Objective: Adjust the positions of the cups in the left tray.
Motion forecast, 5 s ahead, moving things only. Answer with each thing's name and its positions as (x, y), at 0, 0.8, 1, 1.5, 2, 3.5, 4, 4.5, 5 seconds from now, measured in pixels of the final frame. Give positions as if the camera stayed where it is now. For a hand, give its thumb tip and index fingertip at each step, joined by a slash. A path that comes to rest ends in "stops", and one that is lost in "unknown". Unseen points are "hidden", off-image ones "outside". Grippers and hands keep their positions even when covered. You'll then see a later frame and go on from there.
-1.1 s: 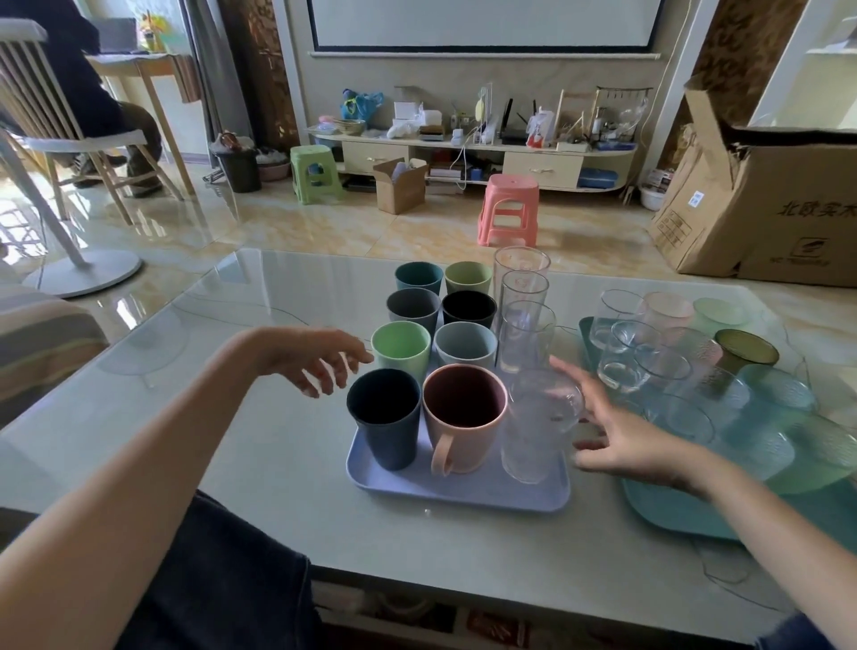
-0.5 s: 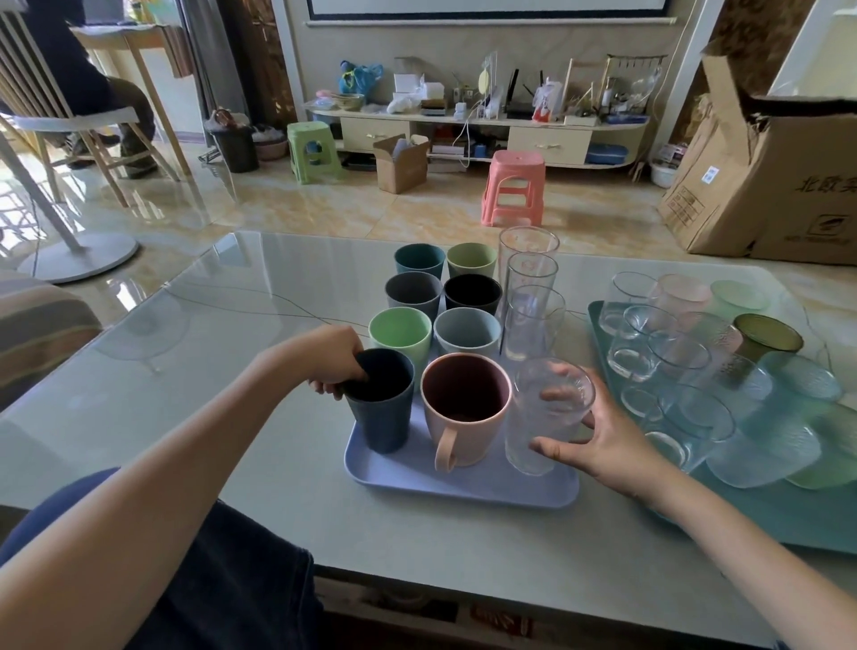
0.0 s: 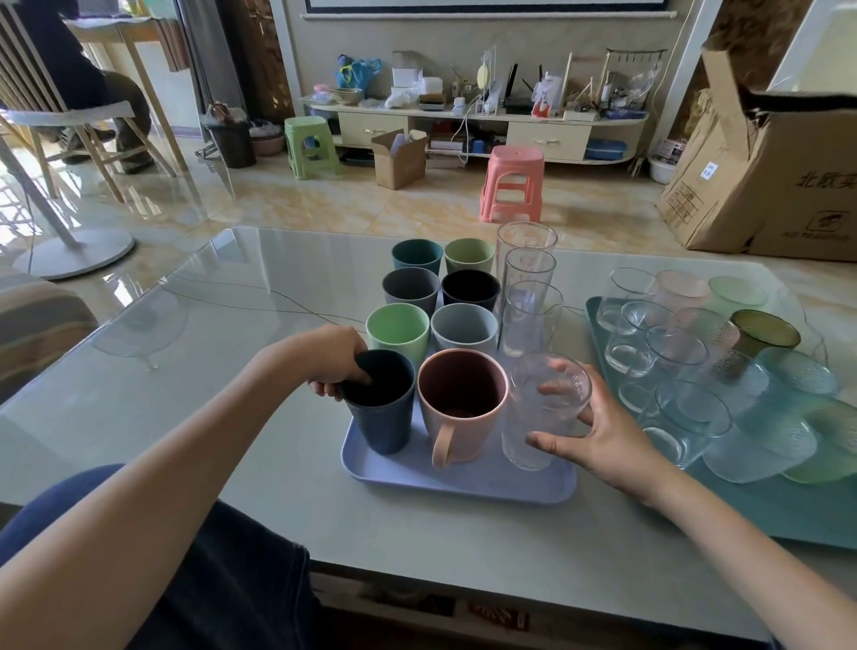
left hand: (361, 376)/(356, 382) (365, 372)/(353, 382) (381, 371)/(359, 384) (388, 321)/(387, 301) (386, 326)/(389, 300) (390, 268)/(399, 275) (444, 258)/(448, 246) (442, 261)/(449, 263) (435, 261)/(445, 263)
right hand: (525, 443)/(544, 364) (522, 446)/(541, 362) (561, 418)/(558, 333) (509, 310)/(538, 269) (510, 318)/(534, 278) (532, 230)/(533, 227) (537, 258)/(526, 258) (534, 259)/(525, 251) (534, 260)/(523, 249)

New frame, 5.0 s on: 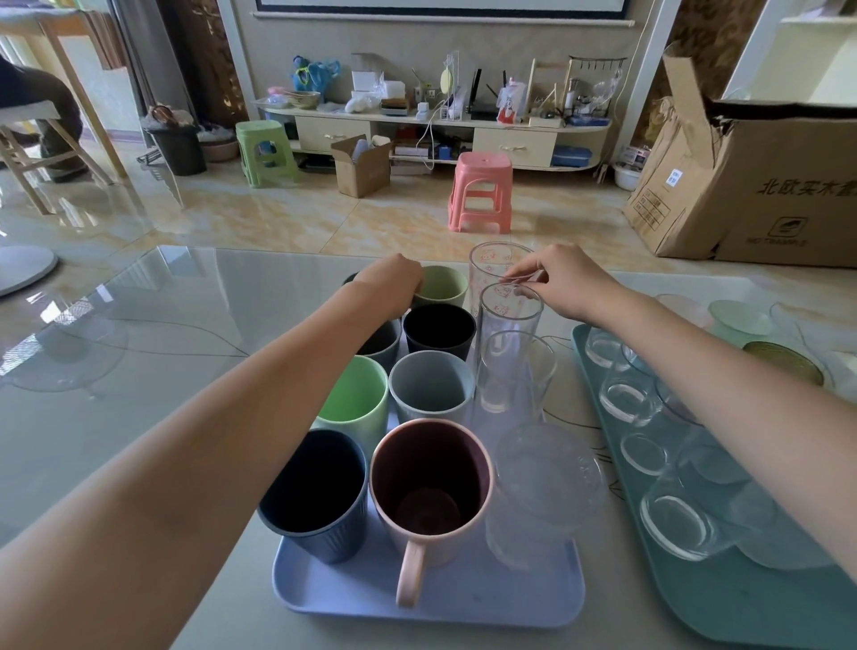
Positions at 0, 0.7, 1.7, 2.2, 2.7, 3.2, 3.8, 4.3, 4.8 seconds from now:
left hand: (396, 292)/(410, 292) (416, 296)/(427, 282) (429, 292)/(438, 300) (314, 287)/(316, 303) (351, 297)/(367, 309) (342, 289)/(369, 313) (333, 304)/(368, 322) unknown
right hand: (516, 291)/(502, 277) (578, 292)/(542, 266) (521, 276)/(513, 277) (541, 321)/(542, 309) (525, 320)/(497, 325) (528, 327)/(498, 331) (540, 339)/(506, 339) unknown

